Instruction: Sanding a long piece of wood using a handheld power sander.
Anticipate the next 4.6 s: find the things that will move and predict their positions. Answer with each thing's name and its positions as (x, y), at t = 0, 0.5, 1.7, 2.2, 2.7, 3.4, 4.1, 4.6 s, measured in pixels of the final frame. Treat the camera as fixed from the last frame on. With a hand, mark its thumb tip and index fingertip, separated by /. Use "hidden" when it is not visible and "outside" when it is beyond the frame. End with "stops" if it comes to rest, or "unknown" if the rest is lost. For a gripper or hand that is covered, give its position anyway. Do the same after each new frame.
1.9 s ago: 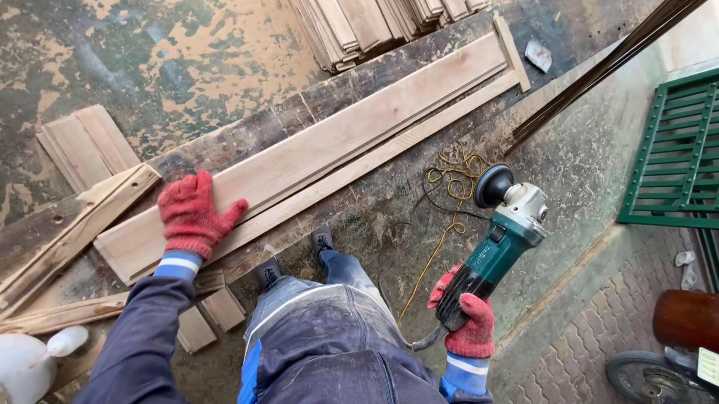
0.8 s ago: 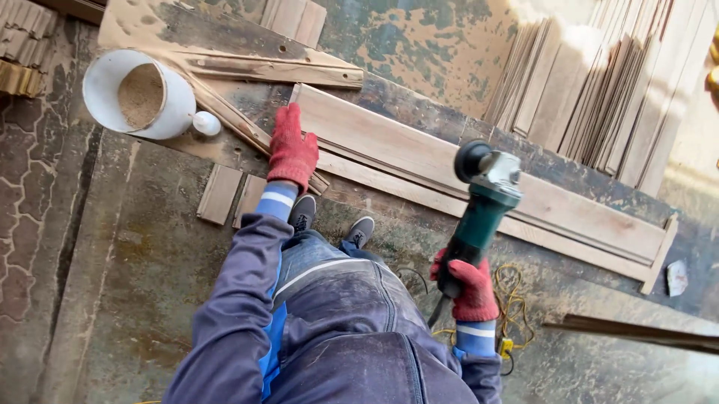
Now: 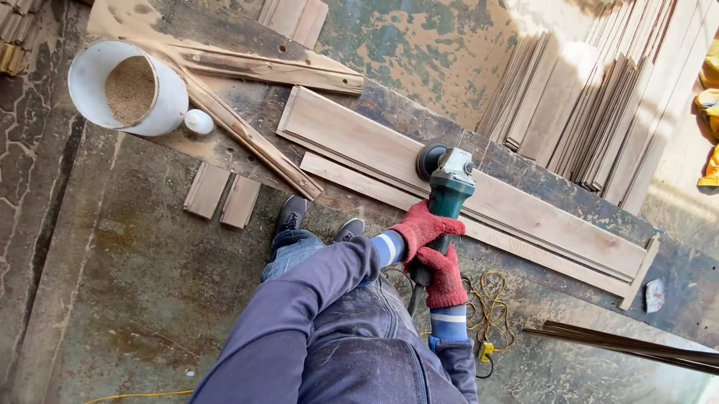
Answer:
teal handheld power sander: (445, 204) (405, 182) (473, 210) (414, 183) (344, 151) (442, 197) (456, 217) (396, 201)
left hand: (465, 232)/(445, 213) (423, 197)/(408, 186) (494, 233)/(474, 215) (435, 205)/(420, 190) (363, 165)/(351, 156) (464, 221)/(447, 203) (473, 245)/(456, 225) (415, 224)/(401, 208)
right hand: (417, 251)/(425, 241) (387, 237)/(396, 222) (448, 255)/(454, 244) (392, 236)/(400, 220) (331, 208)/(343, 192) (413, 243)/(422, 230) (422, 262)/(433, 251) (365, 254)/(377, 240)

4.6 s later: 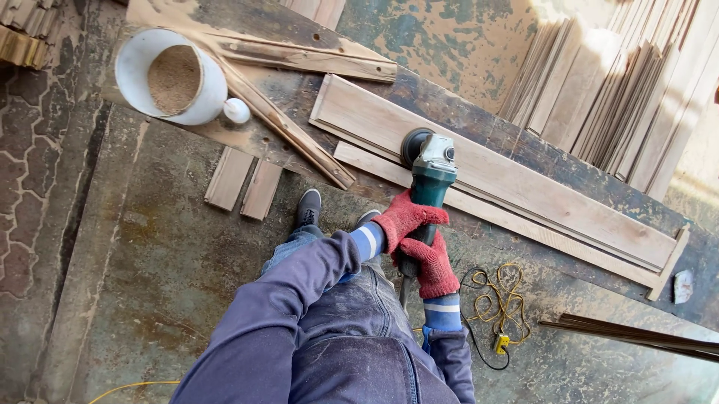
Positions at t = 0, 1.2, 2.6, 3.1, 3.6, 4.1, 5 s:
teal handheld power sander: (428, 193) (453, 196) (457, 204) (376, 167) (380, 167) (471, 210) (363, 161)
left hand: (449, 216)/(431, 201) (466, 216)/(457, 203) (480, 228)/(458, 210) (384, 174)/(390, 179) (399, 183)/(392, 176) (484, 236)/(468, 217) (387, 185)/(378, 175)
right hand: (399, 245)/(410, 232) (427, 249)/(436, 236) (426, 255)/(435, 241) (364, 230)/(372, 213) (367, 229)/(377, 212) (436, 253)/(445, 244) (351, 224)/(362, 207)

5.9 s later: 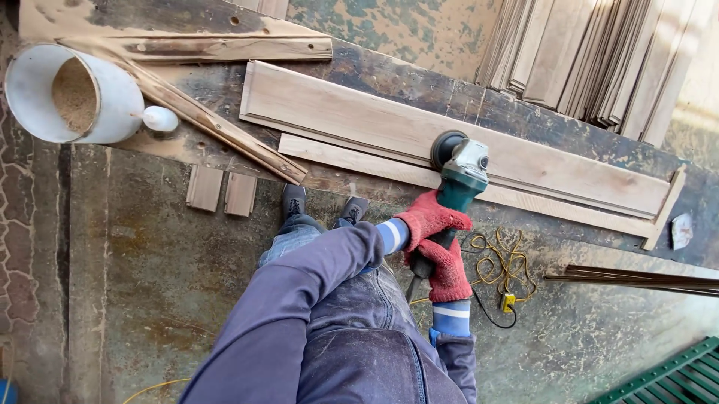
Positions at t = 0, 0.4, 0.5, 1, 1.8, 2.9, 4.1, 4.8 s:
teal handheld power sander: (455, 196) (409, 181) (386, 177) (324, 147) (470, 173) (380, 145) (302, 123) (288, 127)
left hand: (469, 224)/(454, 202) (419, 193)/(422, 191) (390, 182)/(401, 188) (353, 157)/(337, 151) (487, 192)/(469, 175) (402, 158)/(390, 147) (331, 135)/(320, 128) (321, 135)/(307, 129)
right hand: (414, 244)/(425, 231) (382, 240)/(395, 221) (365, 240)/(378, 217) (327, 213)/(337, 186) (448, 227)/(454, 214) (368, 207)/(378, 189) (303, 191)/(315, 171) (297, 194)/(307, 170)

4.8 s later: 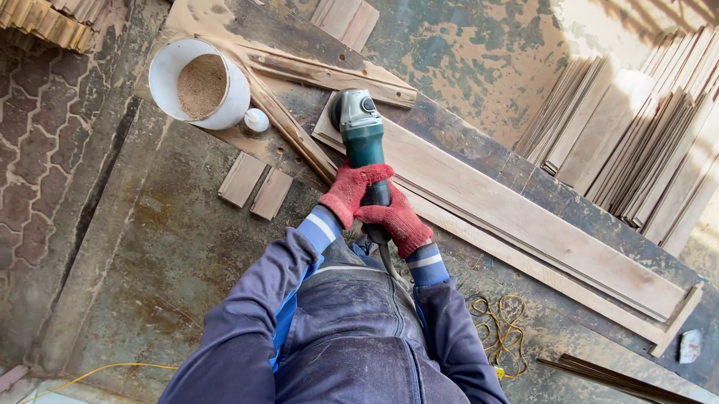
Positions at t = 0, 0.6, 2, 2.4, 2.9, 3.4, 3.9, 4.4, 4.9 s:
teal handheld power sander: (365, 156) (491, 225) (445, 209) (492, 245) (420, 196) (372, 171) (392, 185) (421, 196) (484, 240)
left hand: (391, 170)/(378, 161) (502, 249)/(489, 230) (461, 233)/(454, 221) (510, 274)/(489, 253) (436, 210)/(426, 203) (395, 181)/(386, 181) (416, 199)/(406, 194) (439, 218)/(429, 207) (494, 260)/(484, 245)
right hand: (358, 215)/(369, 196) (453, 264)/(461, 253) (417, 260)/(428, 245) (455, 282)/(465, 274) (398, 251)/(408, 234) (360, 228)/(371, 211) (375, 242)/(386, 225) (405, 250)/(417, 232) (447, 280)/(458, 268)

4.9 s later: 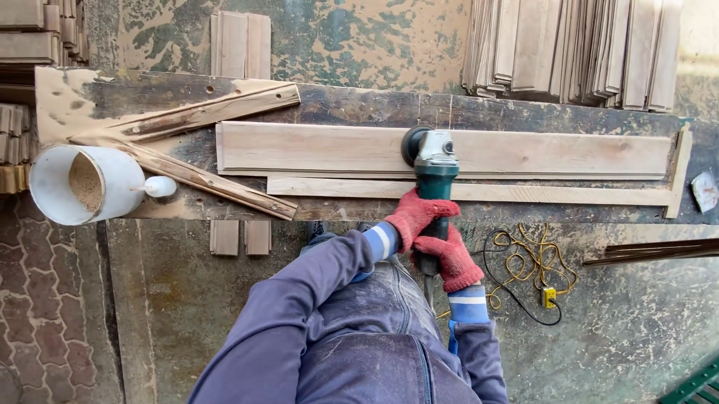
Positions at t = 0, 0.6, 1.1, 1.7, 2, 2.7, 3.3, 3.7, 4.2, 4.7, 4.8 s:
teal handheld power sander: (433, 191) (444, 187) (441, 186) (450, 184) (454, 174) (467, 188) (473, 179) (442, 175) (500, 182) (401, 181) (390, 180)
left hand: (451, 205)/(438, 194) (464, 204)/(449, 191) (461, 206)/(447, 192) (470, 193)/(453, 183) (472, 180)/(457, 173) (492, 199)/(473, 193) (495, 192)/(478, 182) (464, 182)/(449, 176) (518, 194)/(501, 184) (424, 184)/(408, 180) (416, 182)/(401, 179)
right hand: (412, 246)/(421, 228) (424, 237)/(434, 225) (424, 239)/(433, 227) (452, 239)/(456, 222) (457, 229)/(461, 214) (465, 243)/(468, 227) (464, 236)/(468, 217) (448, 232)/(451, 215) (486, 237)/(489, 223) (409, 238)/(413, 219) (403, 236)/(406, 217)

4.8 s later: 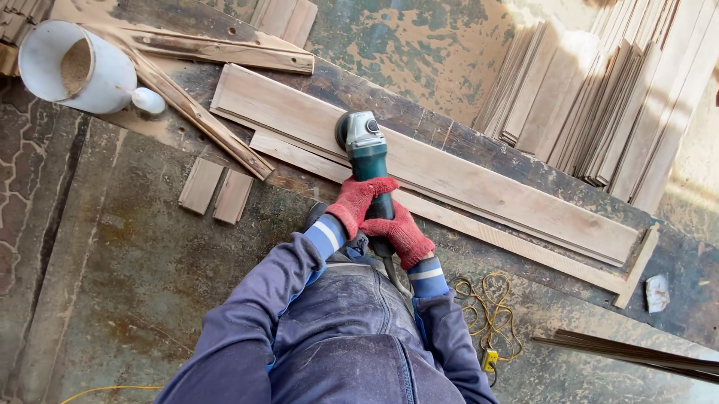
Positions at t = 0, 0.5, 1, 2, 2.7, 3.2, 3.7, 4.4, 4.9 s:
teal handheld power sander: (368, 173) (454, 199) (361, 160) (473, 214) (359, 163) (454, 206) (388, 175) (472, 224) (397, 203)
left hand: (392, 184)/(379, 178) (470, 213)/(458, 203) (384, 171)/(373, 166) (486, 231)/(474, 217) (381, 175)/(371, 169) (470, 219)/(458, 209) (415, 181)/(402, 178) (497, 242)/(479, 232) (394, 204)/(403, 215)
right hand: (361, 226)/(371, 212) (428, 245)/(434, 236) (355, 213)/(365, 198) (440, 255)/(449, 245) (351, 219)/(362, 204) (421, 247)/(428, 242) (382, 226)/(392, 213) (436, 270)/(444, 258) (377, 255)/(387, 242)

